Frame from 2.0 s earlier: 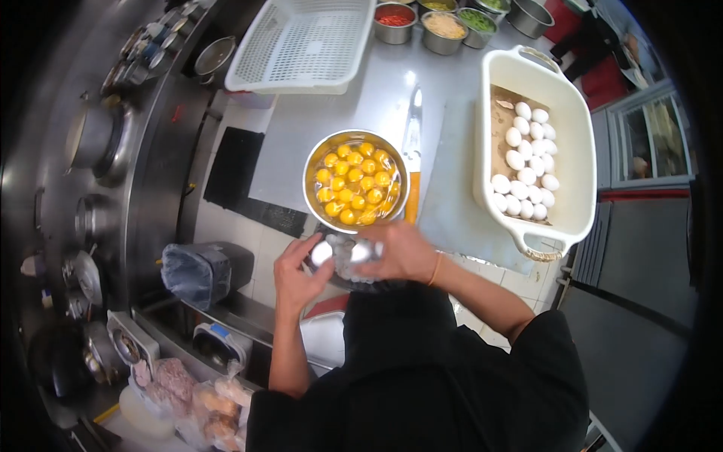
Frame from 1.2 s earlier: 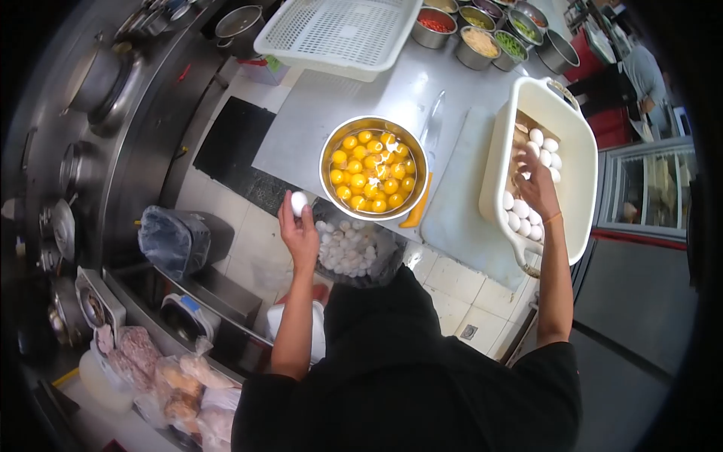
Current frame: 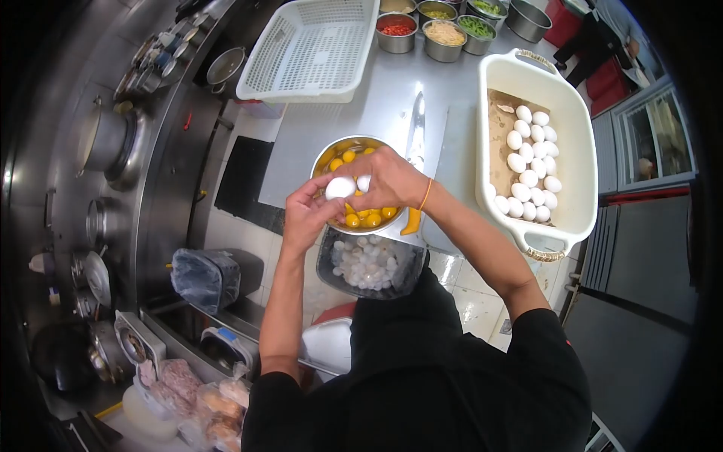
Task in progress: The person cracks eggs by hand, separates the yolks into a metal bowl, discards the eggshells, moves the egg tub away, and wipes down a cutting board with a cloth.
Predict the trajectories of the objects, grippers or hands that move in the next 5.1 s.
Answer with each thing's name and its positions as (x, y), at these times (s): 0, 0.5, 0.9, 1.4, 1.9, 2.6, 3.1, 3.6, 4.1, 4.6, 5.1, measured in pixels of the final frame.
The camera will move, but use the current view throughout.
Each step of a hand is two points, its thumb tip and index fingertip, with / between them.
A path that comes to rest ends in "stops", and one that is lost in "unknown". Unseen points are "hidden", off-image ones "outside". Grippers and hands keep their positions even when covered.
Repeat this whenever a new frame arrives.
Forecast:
white egg: (364, 182) (367, 226) (369, 256) (299, 234) (301, 215) (302, 214) (322, 206) (344, 190) (349, 185) (342, 182) hidden
white egg: (516, 163) (516, 163) (516, 163) (511, 152) (507, 143) (415, 192) (343, 196) (365, 191) (368, 189) (369, 228) (370, 265)
left hand: (341, 199)/(339, 178) (340, 194)/(333, 169) (343, 269)/(334, 243) (307, 234)/(293, 224) (307, 215)/(289, 203) (307, 214)/(291, 204) (308, 201)/(318, 193) (346, 200)/(347, 179) (351, 193)/(353, 173) (336, 195)/(330, 167) (347, 279)/(343, 258)
right hand: (353, 199)/(335, 175) (371, 187)/(359, 166) (353, 277)/(362, 247) (491, 142)/(492, 126) (508, 134)/(506, 133) (395, 187)/(398, 187) (338, 215)/(316, 192) (355, 201)/(343, 180) (359, 198)/(350, 173) (379, 187)/(367, 162) (348, 274)/(361, 245)

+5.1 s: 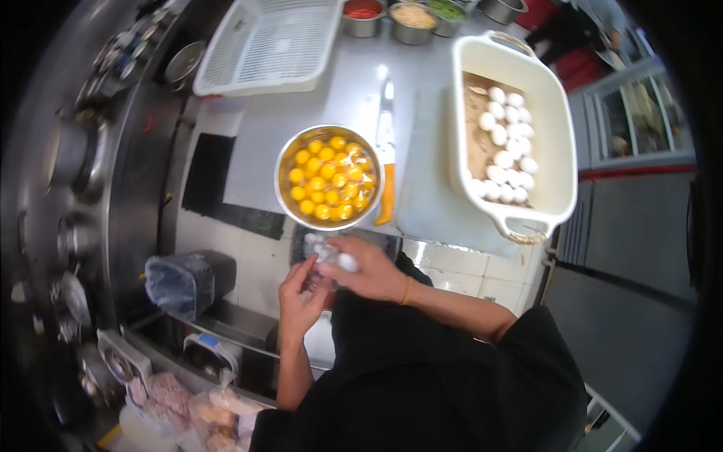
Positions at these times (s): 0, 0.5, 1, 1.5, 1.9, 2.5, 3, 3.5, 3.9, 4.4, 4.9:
white egg: (347, 262) (280, 237) (276, 210) (293, 196) (311, 185) (306, 259) hidden hidden hidden hidden hidden
white egg: hidden hidden (476, 141) (342, 179) (335, 180) (344, 250) (324, 261) (263, 217) (262, 216) (304, 182) (311, 176)
white egg: (487, 121) (487, 121) (487, 121) (487, 121) (487, 121) (487, 121) (487, 121) (485, 117) (474, 89) (333, 174) (327, 210)
left hand: (324, 278)/(317, 256) (269, 236)/(269, 223) (283, 214)/(267, 203) (279, 192)/(288, 182) (315, 196)/(313, 173) (312, 264)/(296, 236) (320, 265)/(319, 244) (272, 219)/(253, 210) (265, 219)/(255, 203) (301, 187)/(304, 170) (308, 192)/(300, 163)
right hand: (324, 275)/(334, 241) (483, 130)/(482, 117) (470, 146)/(469, 130) (323, 203)/(306, 166) (325, 195)/(307, 173) (340, 275)/(343, 240) (344, 280)/(337, 216) (482, 125)/(485, 109) (474, 80)/(465, 74) (319, 194)/(294, 170) (344, 177)/(325, 159)

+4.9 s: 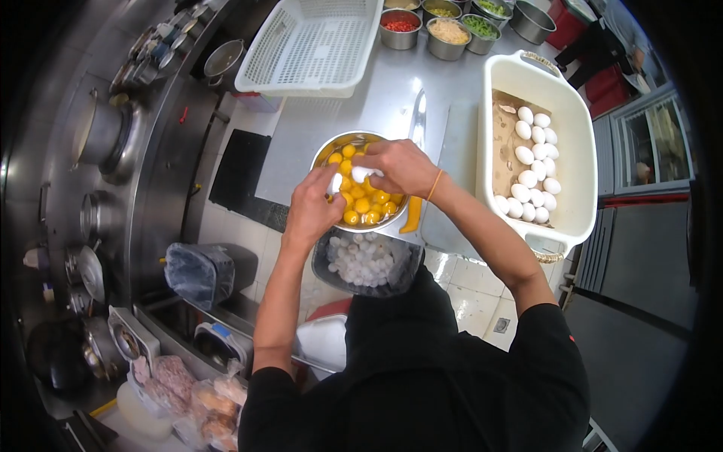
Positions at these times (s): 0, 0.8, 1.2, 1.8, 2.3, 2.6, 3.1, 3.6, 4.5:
white egg: (357, 211) (344, 255) (293, 218) (300, 207) (334, 186) (340, 182) (344, 180) hidden hidden
white egg: (523, 155) (523, 155) (519, 152) (409, 153) (356, 184) (361, 184) hidden hidden (297, 210)
white egg: (523, 130) (523, 130) (523, 130) (523, 130) (523, 130) (523, 130) (523, 130) (523, 130) (516, 111)
left hand: (340, 193)/(335, 165) (353, 261)/(342, 239) (297, 215)/(283, 210) (289, 201)/(298, 194) (336, 197)/(336, 175) (341, 191)/(343, 169) (339, 198)/(330, 172) (366, 285)/(356, 252) (305, 212)/(292, 197)
right hand: (375, 182)/(359, 163) (386, 246)/(390, 213) (514, 160)/(515, 149) (391, 163)/(391, 152) (346, 200)/(331, 174) (351, 197)/(337, 170) (379, 187)/(367, 165) (341, 273)/(352, 232) (518, 104)/(515, 101)

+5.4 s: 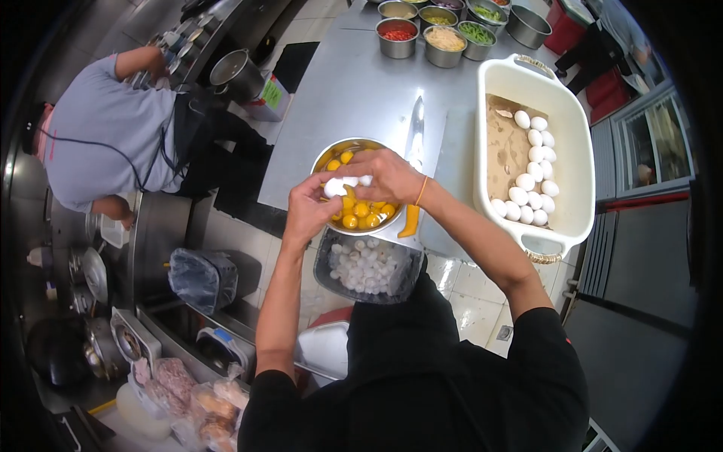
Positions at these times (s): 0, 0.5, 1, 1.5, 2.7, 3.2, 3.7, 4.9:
white egg: (338, 186) (339, 263) hidden hidden hidden hidden hidden hidden
white egg: (365, 180) (384, 259) (318, 245) (310, 216) (336, 183) (343, 183) hidden hidden
white egg: (522, 119) (522, 119) (522, 119) (520, 115) (357, 184) (364, 229) (371, 270) (307, 217)
white egg: (498, 208) (498, 208) (498, 208) (498, 208) (498, 208) (498, 208) (498, 208) (504, 193)
left hand: (341, 194)/(340, 172) (343, 265)/(331, 241) (321, 241)/(312, 228) (315, 223)/(303, 208) (341, 192)/(341, 171) (335, 193)/(335, 168) (332, 280)/(329, 258) (310, 220)/(298, 206)
right hand: (358, 192)/(338, 174) (368, 273)/(370, 251) (461, 158)/(476, 129) (518, 116)/(526, 108) (348, 197)/(333, 171) (362, 188)/(345, 166) (349, 277)/(357, 260) (503, 180)/(494, 177)

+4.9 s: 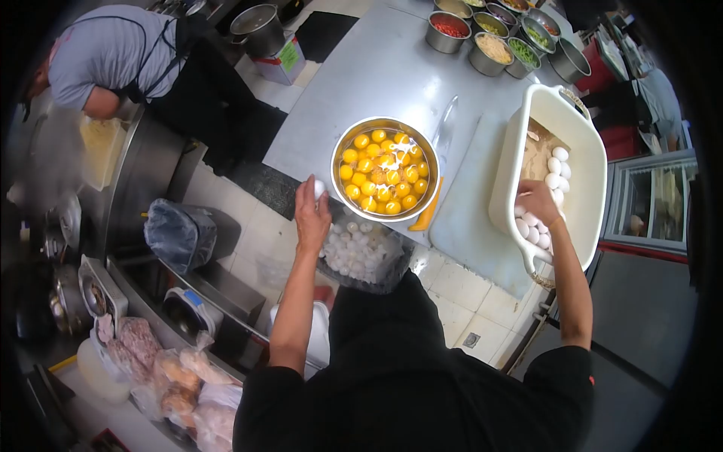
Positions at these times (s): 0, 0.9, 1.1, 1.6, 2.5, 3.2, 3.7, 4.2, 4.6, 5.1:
white egg: (319, 189) (383, 164) (381, 160) (383, 154) hidden hidden hidden hidden hidden hidden
white egg: (520, 210) (410, 166) (405, 167) (408, 165) (367, 265) (315, 188) (318, 180) (390, 163) stops
white egg: (521, 227) (521, 227) (521, 227) (521, 227) (521, 227) (520, 225) (540, 191) (421, 166) (415, 166) hidden
left hand: (321, 192)/(311, 175) (372, 176)/(378, 154) (372, 170)/(377, 149) (370, 166)/(379, 146) (363, 261)/(363, 241) (322, 194)/(311, 178) (306, 177)/(315, 165) (376, 156)/(380, 150) (380, 172)/(381, 149) (365, 171)/(370, 148)
right hand: (521, 197)/(514, 193) (387, 178)/(375, 150) (380, 176)/(375, 148) (387, 166)/(384, 141) (367, 263)/(374, 222) (523, 233)/(512, 223) (554, 189)/(536, 175) (398, 179)/(394, 147) (397, 177)/(387, 150) (420, 178)/(414, 154)

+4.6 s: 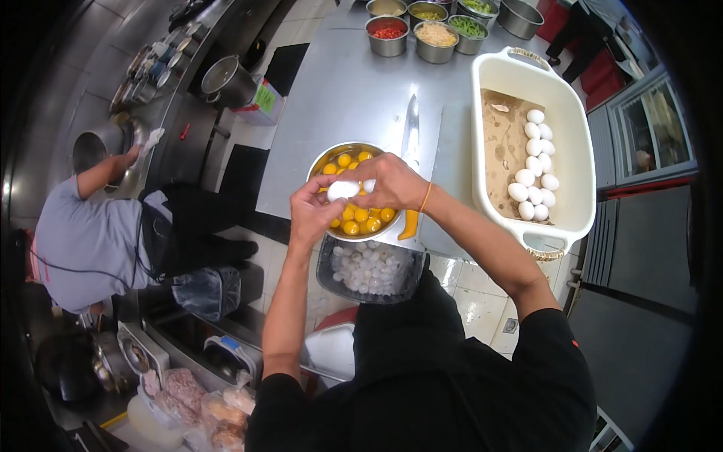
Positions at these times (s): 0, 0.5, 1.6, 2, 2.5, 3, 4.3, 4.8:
white egg: (369, 184) hidden (294, 231) (297, 227) (329, 202) (340, 190) hidden hidden
white egg: (517, 192) (517, 192) (512, 189) (512, 147) (359, 188) (366, 185) (295, 229) (292, 220)
white egg: (525, 177) (525, 177) (525, 177) (525, 177) (525, 177) (525, 177) (518, 178) (472, 144)
left hand: (343, 198)/(339, 177) (327, 203)/(325, 181) (302, 230)/(285, 223) (301, 227)/(292, 218) (319, 197)/(328, 186) (339, 197)/(340, 177) (303, 230)/(285, 222) (290, 223)/(288, 207)
right hand: (357, 199)/(341, 178) (377, 195)/(366, 174) (514, 199)/(511, 186) (520, 142)/(510, 136) (346, 209)/(328, 179) (354, 198)/(343, 179) (521, 183)/(517, 165) (454, 150)/(454, 144)

